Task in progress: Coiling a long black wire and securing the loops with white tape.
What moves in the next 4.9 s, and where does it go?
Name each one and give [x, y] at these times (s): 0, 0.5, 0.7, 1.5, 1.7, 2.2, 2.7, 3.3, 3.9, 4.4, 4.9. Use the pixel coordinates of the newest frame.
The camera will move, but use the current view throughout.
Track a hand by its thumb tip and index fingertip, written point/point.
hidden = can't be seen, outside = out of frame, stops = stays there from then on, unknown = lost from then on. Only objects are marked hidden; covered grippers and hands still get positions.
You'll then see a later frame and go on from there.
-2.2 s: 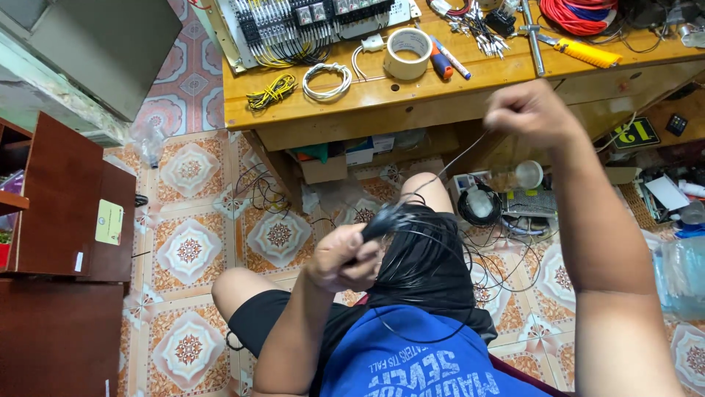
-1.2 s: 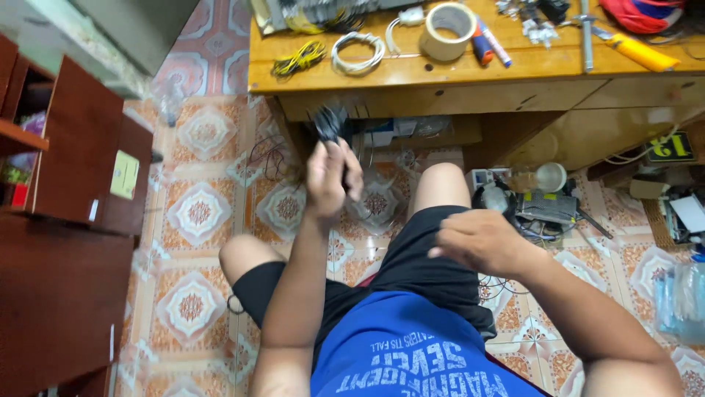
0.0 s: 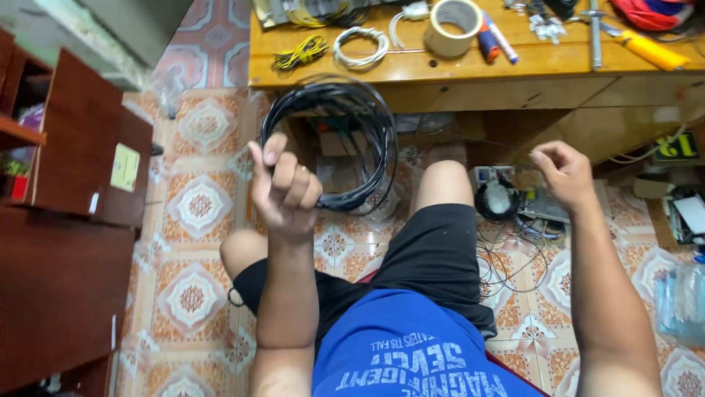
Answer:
black wire coil: [328, 146] [328, 143] [396, 180] [327, 154] [328, 142] [414, 195] [431, 246] [353, 198] [336, 145] [431, 236] [393, 217]
left hand: [252, 146]/[272, 165] [330, 144]/[350, 155] [399, 182]/[406, 194] [247, 146]/[266, 166] [281, 139]/[306, 151] [407, 191]/[414, 211] [386, 224]/[384, 248] [268, 179]/[283, 203] [298, 146]/[325, 154] [412, 206]/[418, 231] [324, 199]/[328, 225]
right hand: [532, 155]/[532, 156] [452, 243]/[463, 244] [433, 224]/[448, 225] [562, 117]/[564, 118] [494, 191]/[497, 193] [427, 220]/[434, 216] [491, 149]/[496, 148] [589, 110]/[589, 117] [443, 250]/[456, 252] [418, 213]/[434, 201] [572, 116]/[572, 122]

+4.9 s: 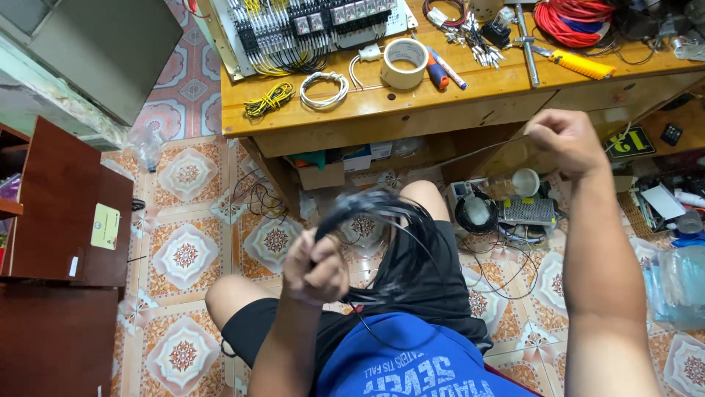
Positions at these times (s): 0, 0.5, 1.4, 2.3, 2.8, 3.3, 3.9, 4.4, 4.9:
black wire coil: [377, 245] [316, 184] [398, 237] [325, 172] [421, 249] [366, 249] [326, 200] [348, 183] [410, 265]
left hand: [307, 236]/[314, 261] [247, 196]/[271, 210] [333, 228]/[346, 251] [331, 182]/[346, 196] [389, 235]/[403, 260] [298, 248]/[309, 270] [259, 199]/[281, 220] [347, 193]/[366, 213] [359, 255]/[369, 280]
right hand: [525, 132]/[526, 137] [503, 181]/[504, 182] [440, 145]/[446, 151] [440, 249]/[449, 252] [403, 214]/[420, 208] [542, 125]/[540, 127] [526, 174]/[526, 177] [405, 264]/[415, 262] [434, 159]/[439, 165]

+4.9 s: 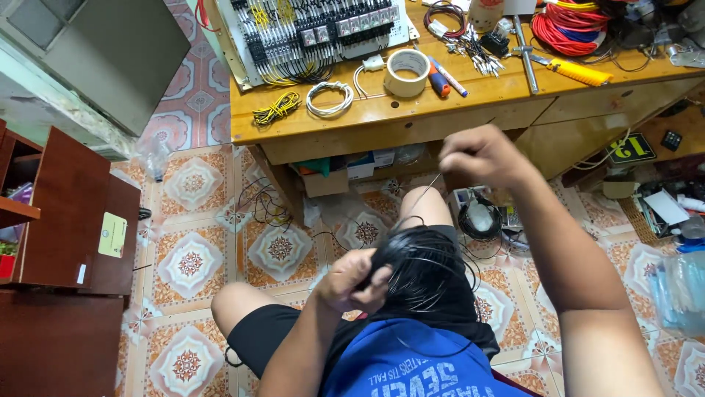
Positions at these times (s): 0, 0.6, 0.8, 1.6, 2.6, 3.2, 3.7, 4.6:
black wire coil: [416, 268] [304, 198] [303, 178] [424, 253] [336, 186] [424, 264] [320, 220] [433, 259]
left hand: [365, 258]/[375, 283] [227, 202]/[250, 221] [256, 190]/[284, 197] [383, 238]/[395, 265] [309, 185]/[329, 195] [390, 252]/[394, 277] [239, 213]/[255, 233] [401, 243]/[420, 262]
right hand: [438, 164]/[443, 170] [521, 171]/[521, 170] [489, 211]/[492, 214] [437, 176]/[447, 172] [443, 257]/[455, 260] [418, 211]/[426, 203] [525, 156]/[525, 158] [420, 232]/[428, 222]

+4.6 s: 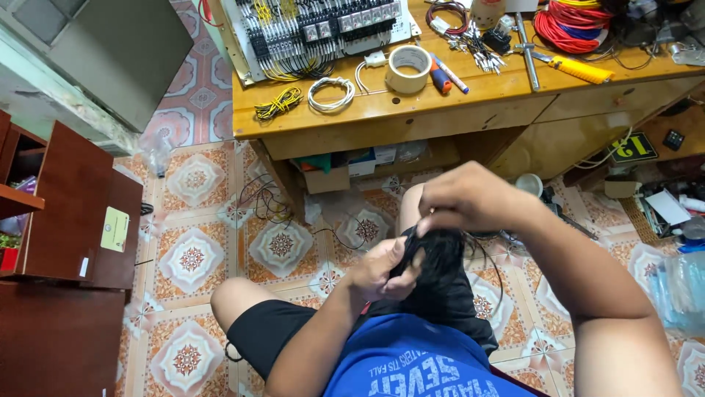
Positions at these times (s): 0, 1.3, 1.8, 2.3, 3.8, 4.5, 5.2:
black wire coil: [432, 256] [302, 183] [382, 203] [390, 223] [366, 245] [417, 275] [349, 240]
left hand: [400, 240]/[419, 259] [251, 197]/[277, 199] [389, 212]/[394, 227] [391, 234]/[391, 251] [363, 244]/[353, 258] [390, 273]/[388, 291] [307, 234]/[320, 253]
right hand: [419, 229]/[426, 219] [475, 212]/[479, 217] [411, 254]/[425, 251] [442, 219]/[462, 210] [473, 237]/[469, 214] [445, 207]/[446, 200] [559, 155]/[559, 154]

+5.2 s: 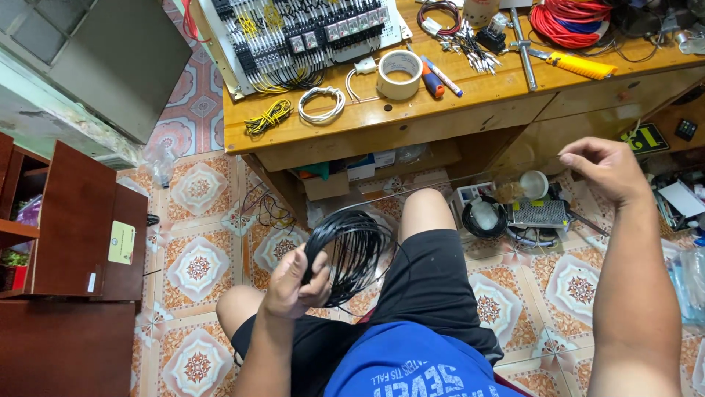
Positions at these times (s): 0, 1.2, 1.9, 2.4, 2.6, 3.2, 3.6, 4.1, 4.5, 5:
black wire coil: [347, 254] [423, 260] [343, 227] [309, 184] [333, 197] [417, 274] [378, 259] [357, 239] [319, 204] [387, 226]
left hand: [301, 253]/[316, 271] [384, 249]/[396, 275] [272, 226]/[290, 242] [253, 192]/[275, 202] [327, 193]/[346, 219] [375, 263]/[388, 287] [317, 249]/[331, 274] [289, 231]/[309, 254] [259, 209]/[279, 215] [388, 226]/[397, 242]
right hand: [563, 156]/[563, 154] [419, 209]/[428, 202] [524, 192]/[522, 194] [453, 256]/[460, 260] [416, 293]/[425, 289] [422, 205]/[433, 201] [519, 132]/[516, 136] [537, 120]/[536, 126] [444, 207]/[448, 210] [402, 276]/[406, 271]

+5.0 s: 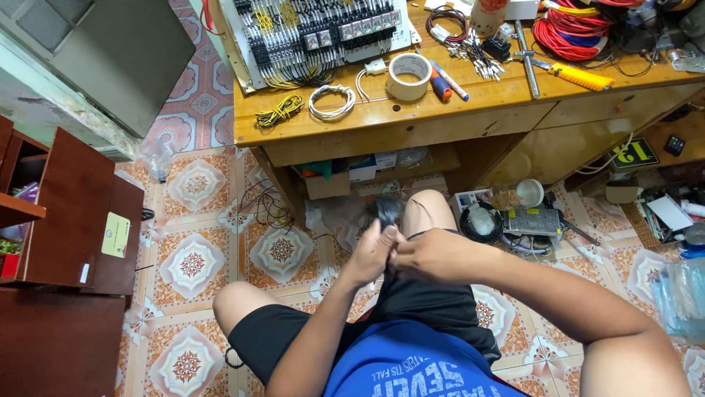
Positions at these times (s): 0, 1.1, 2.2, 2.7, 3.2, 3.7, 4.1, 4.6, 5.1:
black wire coil: [388, 223] [409, 257] [415, 285] [404, 310] [335, 249] [343, 230] [337, 225] [331, 237] [342, 250]
roll of white tape: [408, 76] [408, 76] [408, 76] [408, 76] [402, 74] [391, 115] [351, 223] [345, 245] [356, 242]
left hand: [389, 223]/[396, 239] [382, 244]/[386, 263] [394, 278]/[409, 263] [393, 284]/[392, 311] [319, 236]/[328, 253] [329, 228]/[336, 231] [326, 227]/[342, 228] [328, 234]/[337, 242] [341, 230]/[348, 244]
right hand: [402, 271]/[406, 267] [412, 248]/[392, 221] [410, 275]/[413, 256] [396, 302]/[398, 276] [383, 90]/[387, 64] [399, 125]/[407, 80] [363, 224]/[361, 201] [353, 234]/[348, 223] [365, 218]/[365, 222]

